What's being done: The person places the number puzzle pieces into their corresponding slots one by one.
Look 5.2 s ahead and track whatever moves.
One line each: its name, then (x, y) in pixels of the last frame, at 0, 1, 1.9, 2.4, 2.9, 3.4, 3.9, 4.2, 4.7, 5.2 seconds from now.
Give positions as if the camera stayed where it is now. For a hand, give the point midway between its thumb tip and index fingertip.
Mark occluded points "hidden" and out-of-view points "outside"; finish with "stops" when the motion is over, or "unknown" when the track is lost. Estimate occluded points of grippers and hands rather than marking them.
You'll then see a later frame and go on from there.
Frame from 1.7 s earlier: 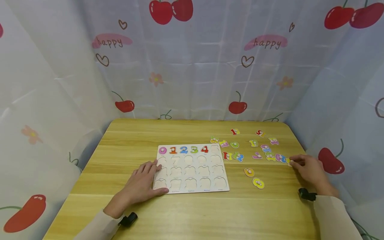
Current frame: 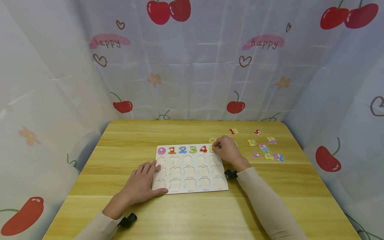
orange number 6 piece: (248, 171) (248, 171) (247, 173) (243, 168) (212, 160) (172, 161) (159, 162) stops
right hand: (215, 148) (235, 150) (248, 173) (244, 168) (212, 160) (172, 160) (161, 160) (162, 160) (175, 157) (210, 149)

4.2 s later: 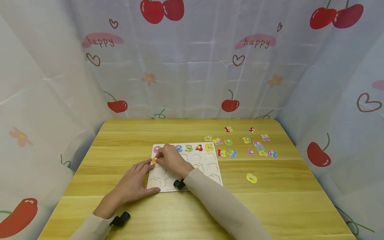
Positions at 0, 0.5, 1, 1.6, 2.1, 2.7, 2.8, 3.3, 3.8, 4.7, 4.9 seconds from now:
pink number 7 piece: (250, 153) (250, 153) (250, 153) (249, 152) (249, 152) (247, 150) (246, 149) (227, 146) (202, 148) (171, 158) (171, 158)
right hand: (158, 159) (170, 156) (205, 147) (244, 146) (250, 152) (249, 150) (247, 149) (229, 146) (204, 147) (172, 157) (172, 158)

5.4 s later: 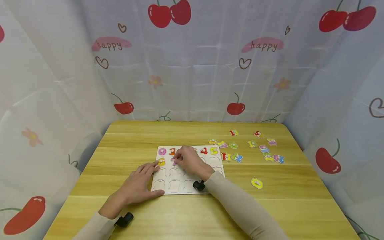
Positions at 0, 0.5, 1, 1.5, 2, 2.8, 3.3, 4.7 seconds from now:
yellow number 8 piece: (257, 183) (257, 183) (257, 183) (257, 183) (257, 183) (255, 182) (248, 178) (187, 161)
right hand: (176, 161) (179, 160) (191, 161) (220, 165) (253, 175) (256, 183) (248, 178) (188, 162)

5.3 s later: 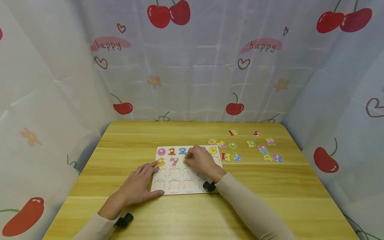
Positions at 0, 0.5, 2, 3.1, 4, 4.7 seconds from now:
green number 9 piece: (232, 145) (232, 145) hidden (232, 145) (218, 148) (200, 161)
right hand: (187, 161) (187, 161) (221, 145) (234, 145) (219, 149) (203, 160)

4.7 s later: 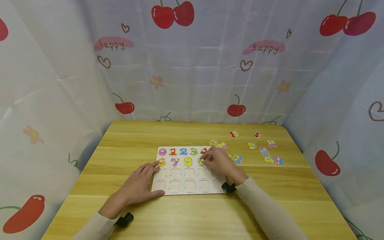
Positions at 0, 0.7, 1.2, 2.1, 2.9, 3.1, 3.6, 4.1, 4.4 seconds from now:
blue and pink number 10 piece: (264, 151) (264, 151) (264, 151) (263, 148) (262, 148) (260, 148) (247, 148) (227, 154) (216, 159)
right hand: (204, 161) (202, 162) (214, 158) (261, 149) (264, 147) (262, 146) (249, 148) (229, 153) (219, 158)

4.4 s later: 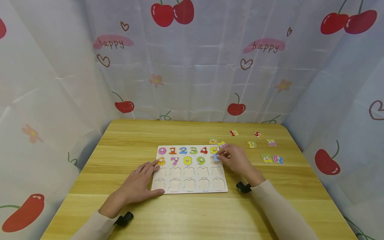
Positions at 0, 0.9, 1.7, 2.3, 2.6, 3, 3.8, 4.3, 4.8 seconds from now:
red and yellow number 11 piece: (226, 157) (226, 157) (226, 157) (226, 157) (226, 157) (226, 157) (222, 154) (202, 160) (177, 170)
right hand: (219, 157) (216, 161) (217, 160) (231, 156) (232, 157) (228, 157) (225, 154) (203, 160) (178, 170)

